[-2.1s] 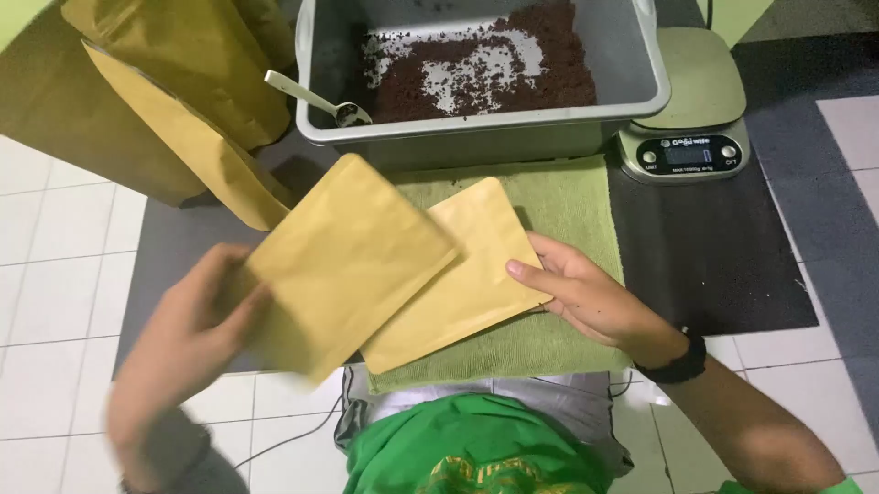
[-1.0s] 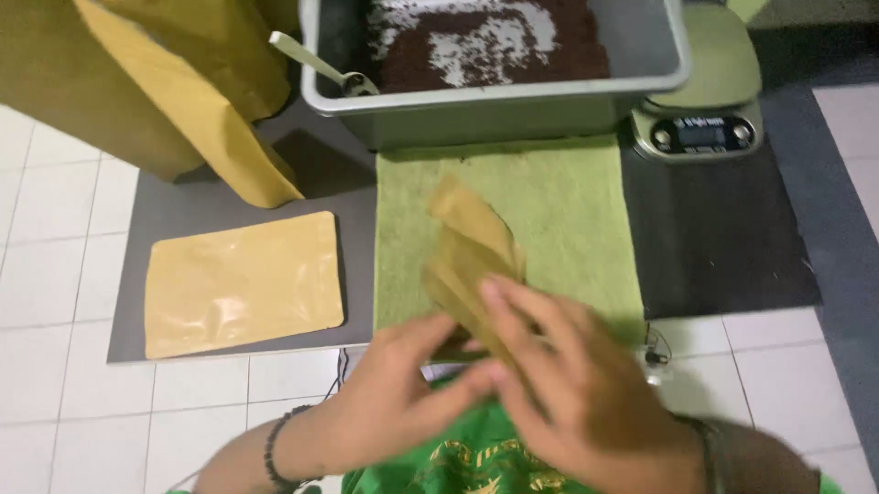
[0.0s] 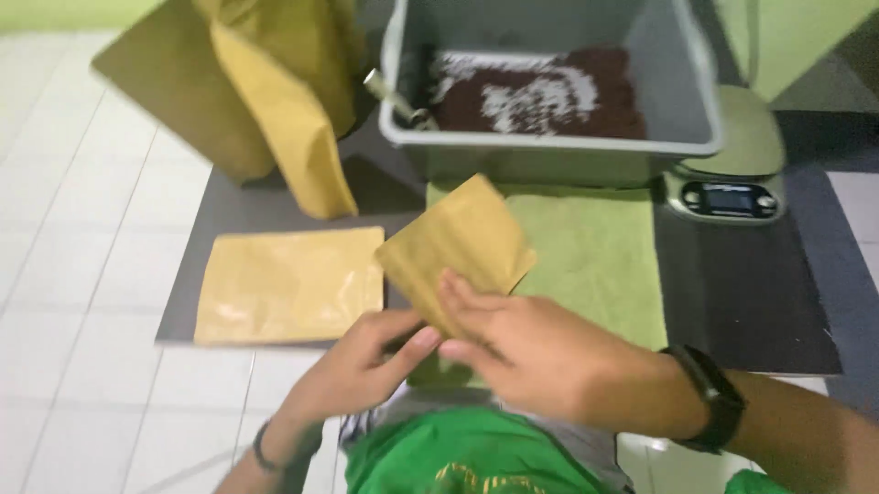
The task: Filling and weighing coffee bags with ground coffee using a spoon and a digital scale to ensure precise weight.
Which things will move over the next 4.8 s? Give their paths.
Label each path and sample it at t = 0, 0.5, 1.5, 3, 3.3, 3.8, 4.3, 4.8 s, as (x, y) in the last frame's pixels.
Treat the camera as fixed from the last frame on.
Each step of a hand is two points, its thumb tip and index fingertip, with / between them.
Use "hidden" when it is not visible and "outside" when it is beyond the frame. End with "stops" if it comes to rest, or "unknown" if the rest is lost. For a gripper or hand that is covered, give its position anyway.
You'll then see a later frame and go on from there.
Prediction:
foil-lined kraft paper pouch: (456, 261) (495, 262) (470, 263) (545, 267) (533, 268) (532, 270) (584, 242) outside
metal spoon: (400, 103) (400, 103) (400, 103) (400, 103) (400, 103) (400, 103) (400, 103) (421, 119)
left hand: (435, 335)/(416, 359) (485, 344)/(448, 371) (466, 323)/(451, 334) (458, 302)/(451, 292) (440, 287)/(433, 303) (451, 306)/(432, 325) (447, 286)/(435, 252) (415, 57)/(402, 98)
right hand: (444, 350)/(438, 283) (515, 361)/(484, 294) (553, 280)/(565, 313) (516, 348)/(551, 214) (520, 334)/(535, 217) (527, 333)/(565, 205) (530, 294)/(616, 185) outside

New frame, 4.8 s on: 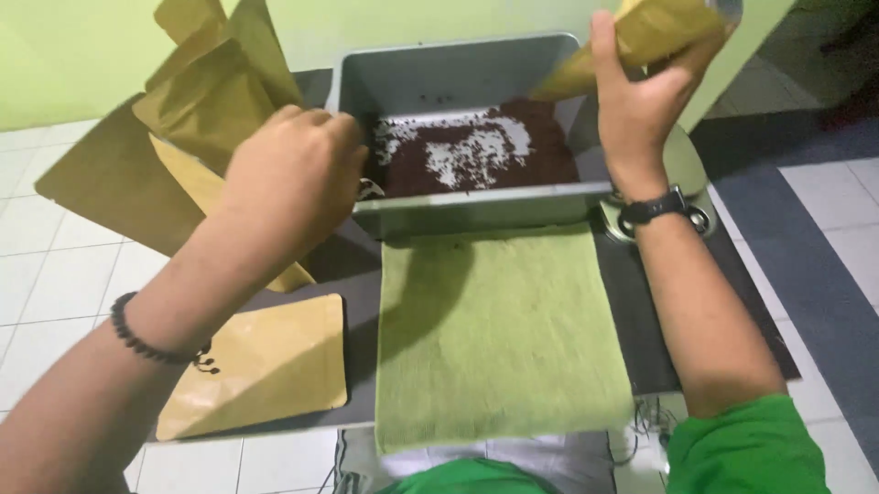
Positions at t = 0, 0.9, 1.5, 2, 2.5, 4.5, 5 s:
foil-lined kraft paper pouch: (643, 38) (638, 49) (617, 52) (621, 48) (649, 35) hidden hidden
metal spoon: (365, 185) (366, 205) (379, 202) (452, 184) (533, 186) (342, 195) (342, 195)
filled kraft stand-up pouch: (199, 185) (199, 185) (199, 185) (199, 185) (199, 185) (199, 185) (200, 216)
left hand: (343, 139)/(337, 175) (342, 180)/(343, 201) (379, 186)/(369, 190) (434, 163)/(442, 170) (502, 189)/(506, 192) (327, 158)/(310, 164) (122, 185)/(117, 200)
right hand: (602, 20)/outside (596, 50)/(687, 27) (572, 59)/(698, 20) (571, 54)/(697, 15) (614, 22)/(707, 1) unknown

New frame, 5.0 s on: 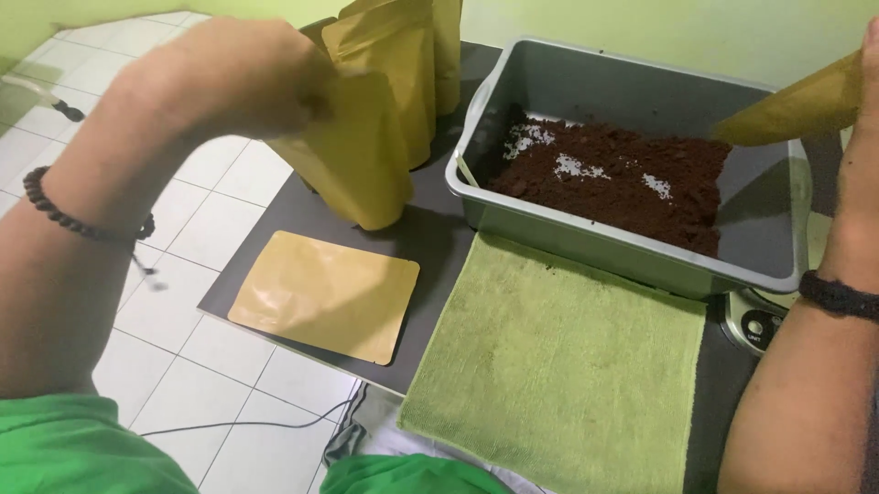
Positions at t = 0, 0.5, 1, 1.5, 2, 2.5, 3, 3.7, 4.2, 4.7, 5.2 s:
foil-lined kraft paper pouch: hidden (842, 104) (840, 83) (870, 54) (773, 29) (739, 53) (731, 51) (728, 56) (741, 52) (691, 95) (698, 87)
metal spoon: (467, 173) (467, 173) (518, 191) (601, 137) (596, 146) (582, 157) (598, 133) (591, 119) (602, 182) outside outside
filled kraft stand-up pouch: (346, 151) (318, 118) stops
left hand: (295, 98)/(285, 109) (370, 110)/outside (527, 179)/(504, 156) (584, 127)/(563, 127) (582, 139)/(580, 134) (577, 144)/(555, 146) (580, 115)/(570, 135) (567, 112)/(562, 113) (603, 167)/(573, 172) outside outside

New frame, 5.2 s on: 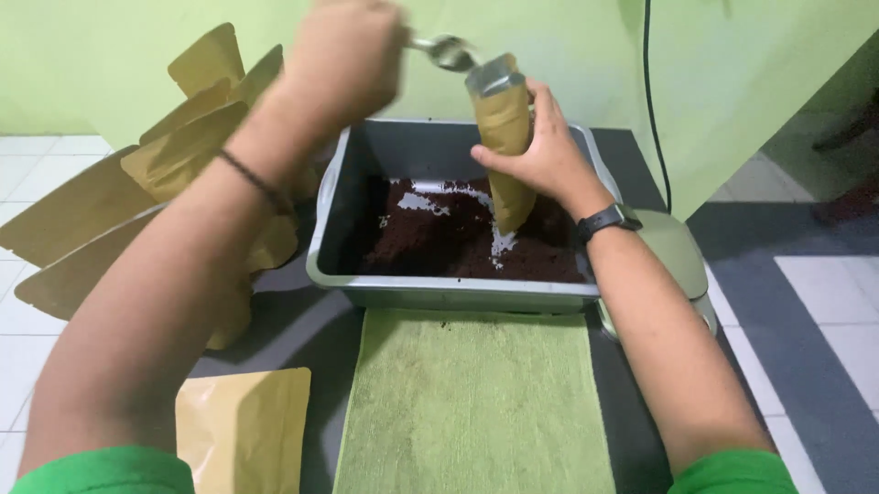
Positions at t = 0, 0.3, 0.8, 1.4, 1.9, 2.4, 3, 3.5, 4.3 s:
foil-lined kraft paper pouch: (504, 137) (528, 117) (520, 128) (511, 134) (509, 132) (516, 127) (509, 148) stops
metal spoon: (429, 45) (454, 222) (424, 232) (459, 195) (441, 207) (461, 219) (406, 158) (503, 93) (396, 237)
left hand: (368, 44)/(381, 63) (440, 210)/(427, 221) (411, 200)/(404, 210) (434, 195)/(427, 197) (415, 206)/(416, 199) (441, 212)/(449, 216) (385, 139)/(391, 150) (481, 103)/(486, 95) (370, 242)/(374, 241)
right hand: (471, 152)/(515, 84) (491, 120)/(555, 64) (490, 149)/(531, 74) (485, 160)/(521, 81) (481, 170)/(522, 84) (482, 144)/(537, 67) (479, 165)/(515, 86) (468, 170)/(504, 98) (479, 180)/(516, 100)

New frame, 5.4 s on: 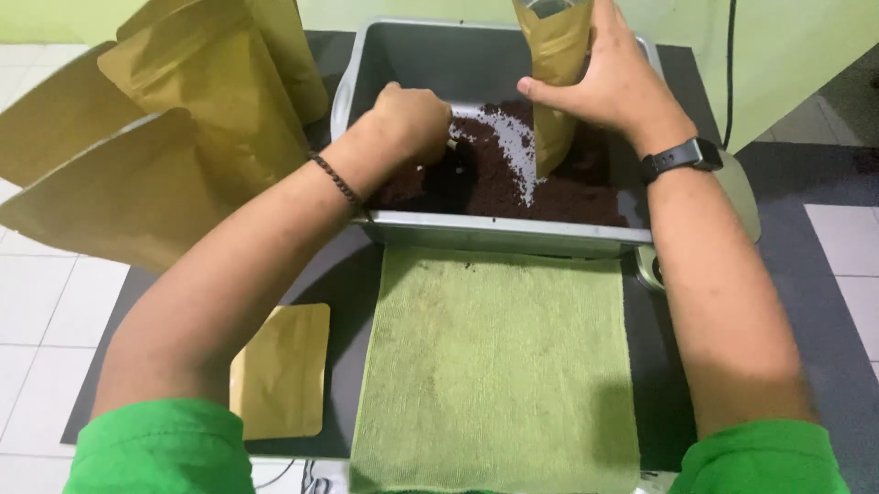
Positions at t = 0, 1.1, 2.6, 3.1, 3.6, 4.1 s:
foil-lined kraft paper pouch: (554, 71) (583, 46) (635, 133) (662, 68) (765, 116) (696, 67)
metal spoon: (450, 141) (417, 151) (376, 206) (381, 212) (366, 228) (366, 228)
left hand: (427, 136)/(430, 139) (405, 139)/(365, 155) (317, 210)/(342, 213) (331, 207)/(341, 214) (559, 203)/(530, 127) (615, 101)/(611, 106)
right hand: (521, 87)/outside (540, 57)/outside (574, 172)/(744, 47) (644, 40)/(728, 2) (871, 78)/outside (839, 54)/(854, 25)

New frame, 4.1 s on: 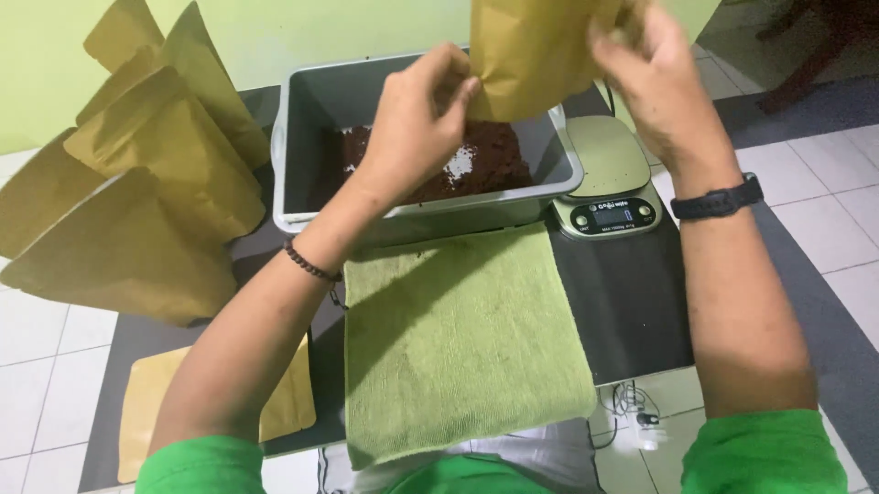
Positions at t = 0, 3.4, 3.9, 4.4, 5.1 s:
foil-lined kraft paper pouch: (536, 48) (648, 95) (648, 95) (648, 95) (684, 41)
metal spoon: (299, 217) (299, 217) (299, 217) (299, 217) (345, 191)

